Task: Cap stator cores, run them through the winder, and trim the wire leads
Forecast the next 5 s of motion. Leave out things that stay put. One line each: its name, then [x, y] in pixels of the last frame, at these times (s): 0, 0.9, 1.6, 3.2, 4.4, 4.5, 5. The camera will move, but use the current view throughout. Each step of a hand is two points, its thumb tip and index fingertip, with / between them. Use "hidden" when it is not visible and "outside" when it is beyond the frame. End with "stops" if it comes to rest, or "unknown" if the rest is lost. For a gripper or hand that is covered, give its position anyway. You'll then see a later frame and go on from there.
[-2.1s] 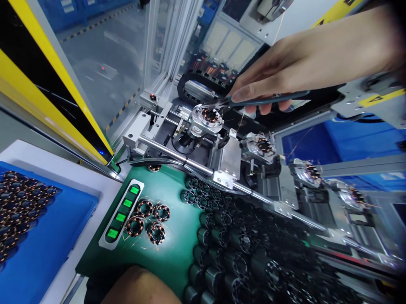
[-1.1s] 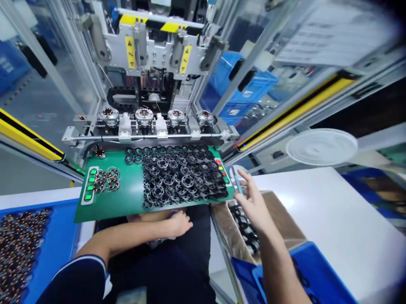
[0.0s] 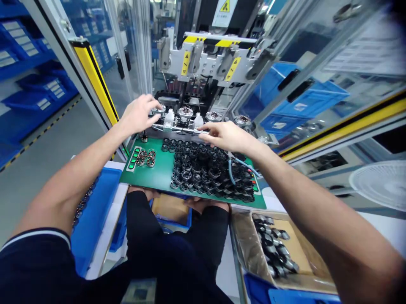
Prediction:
copper-wound stator: [159, 108] [165, 112] [170, 84] hidden hidden hidden hidden
copper-wound stator: [186, 111] [188, 112] [153, 178] hidden hidden hidden hidden
copper-wound stator: [214, 116] [214, 116] [214, 116] [218, 114] [217, 113] [218, 112] [188, 139]
copper-wound stator: [244, 121] [244, 121] [244, 121] [244, 118] [248, 239] [242, 232] [218, 221]
left hand: [158, 116]/[158, 112] [167, 118]/[165, 112] [162, 102]/[160, 103] [220, 119]/[212, 116] [220, 114]/[212, 117] [221, 112]/[214, 114] [189, 144]/[185, 149]
right hand: [200, 137]/[197, 132] [188, 124]/[189, 122] [153, 183]/[158, 185] [238, 129]/[242, 127] [246, 243]/[234, 249] [241, 239]/[235, 245] [219, 227]/[214, 235]

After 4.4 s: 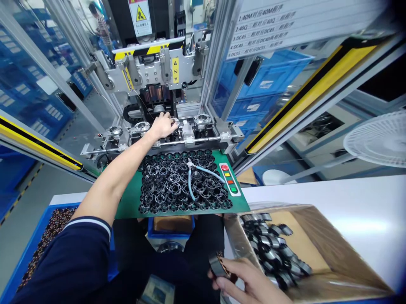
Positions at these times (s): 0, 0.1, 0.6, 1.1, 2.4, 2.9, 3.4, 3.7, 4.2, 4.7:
copper-wound stator: [173, 122] [174, 122] [129, 169] [108, 214] hidden [113, 204] stops
copper-wound stator: [220, 268] [210, 261] [179, 252] [122, 211] hidden [126, 201] stops
black-capped stator core: hidden hidden hidden hidden [117, 210] [83, 219] [95, 212] [97, 214] [91, 212] [89, 213]
black-capped stator core: hidden hidden hidden hidden [156, 213] [150, 225] [246, 209] [244, 208] [244, 218] [250, 210]
left hand: [175, 124]/[172, 127] [175, 122]/[172, 124] [130, 175]/[132, 178] [112, 218]/[114, 217] [115, 215]/[114, 214] [87, 223]/[77, 214] [100, 214]/[96, 205] [101, 217]/[98, 206] [95, 218]/[89, 211] [117, 209]/[112, 195]
right hand: [214, 277]/[211, 281] [207, 274]/[208, 278] [181, 262]/[180, 272] [123, 213]/[127, 212] [164, 210]/[167, 198] [165, 221]/[175, 216] [245, 206]/[260, 199] [240, 207]/[254, 201] [246, 214]/[260, 215] [241, 209]/[256, 202]

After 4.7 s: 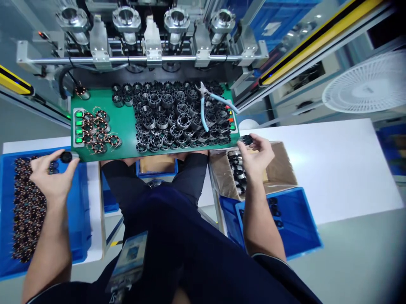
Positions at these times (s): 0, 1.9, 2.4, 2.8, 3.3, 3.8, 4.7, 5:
black-capped stator core: [66, 157] [179, 13] [174, 22] stops
black-capped stator core: [247, 140] [223, 9] [218, 22] stops
black-capped stator core: hidden hidden hidden [150, 102] [51, 130] [75, 159] [57, 155] [76, 157]
black-capped stator core: hidden hidden hidden [168, 101] [248, 122] [246, 139] [253, 138] [243, 140]
left hand: [104, 152]/[92, 136] [178, 29]/outside [158, 40]/[162, 31] [154, 110]/[158, 92] [69, 141]/[44, 112] [81, 159]/[68, 150] [73, 155]/[48, 143] [86, 158]/[73, 153]
right hand: [234, 142]/[246, 136] outside [198, 54]/[190, 14] [166, 110]/[160, 96] [240, 139]/[262, 112] [239, 139]/[248, 133] [244, 143]/[255, 135] [235, 142]/[245, 135]

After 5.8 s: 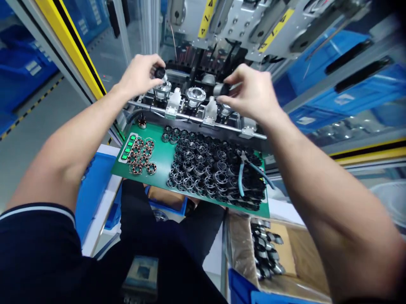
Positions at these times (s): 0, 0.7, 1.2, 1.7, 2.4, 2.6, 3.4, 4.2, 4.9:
copper-wound stator: [151, 168] [151, 168] [151, 168] [151, 168] [151, 168] [151, 168] [151, 166] [187, 238] [190, 232]
black-capped stator core: [159, 73] [162, 80] [164, 86] [164, 88] [162, 85] [160, 87] [165, 93] hidden hidden
black-capped stator core: [223, 89] [201, 90] [201, 89] [195, 95] [196, 93] [196, 93] [196, 93] hidden hidden
left hand: [164, 78]/[162, 69] [162, 84]/[166, 79] [166, 104]/[171, 79] [166, 101]/[168, 85] [162, 96]/[165, 83] [165, 92]/[164, 81] [157, 171]/[153, 171] [183, 246]/[188, 228] [176, 231]/[185, 238]
right hand: [210, 105]/[224, 87] [199, 102]/[199, 89] [195, 100]/[196, 87] [187, 106]/[193, 90] [250, 103]/[261, 84] [261, 119]/[266, 100] [261, 196]/[266, 193] [206, 244]/[209, 224] [189, 234]/[188, 221]

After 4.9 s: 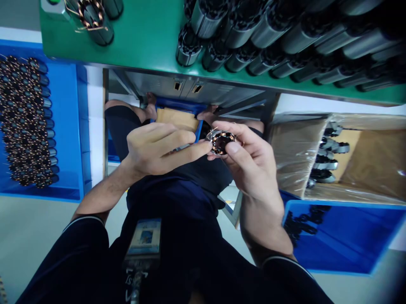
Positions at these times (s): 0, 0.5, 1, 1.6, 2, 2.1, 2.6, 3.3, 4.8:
copper-wound stator: [221, 142] [212, 144] [220, 140] [215, 152] [221, 151] [213, 149] [208, 148] [207, 136] [203, 161]
left hand: [193, 145]/[210, 153] [194, 146]/[199, 151] [197, 145]/[197, 135] [219, 150]/[212, 146] [195, 148]/[193, 131] [207, 175]/[211, 120] [218, 150]/[227, 135] [231, 146]/[223, 122] [210, 174]/[218, 164]
right hand: [222, 144]/[215, 126] [210, 150]/[206, 132] [218, 150]/[226, 126] [205, 164]/[223, 120] [219, 160]/[234, 118] [209, 158]/[223, 114] [227, 136]/[225, 137] [221, 141]/[223, 138] [242, 171]/[242, 161]

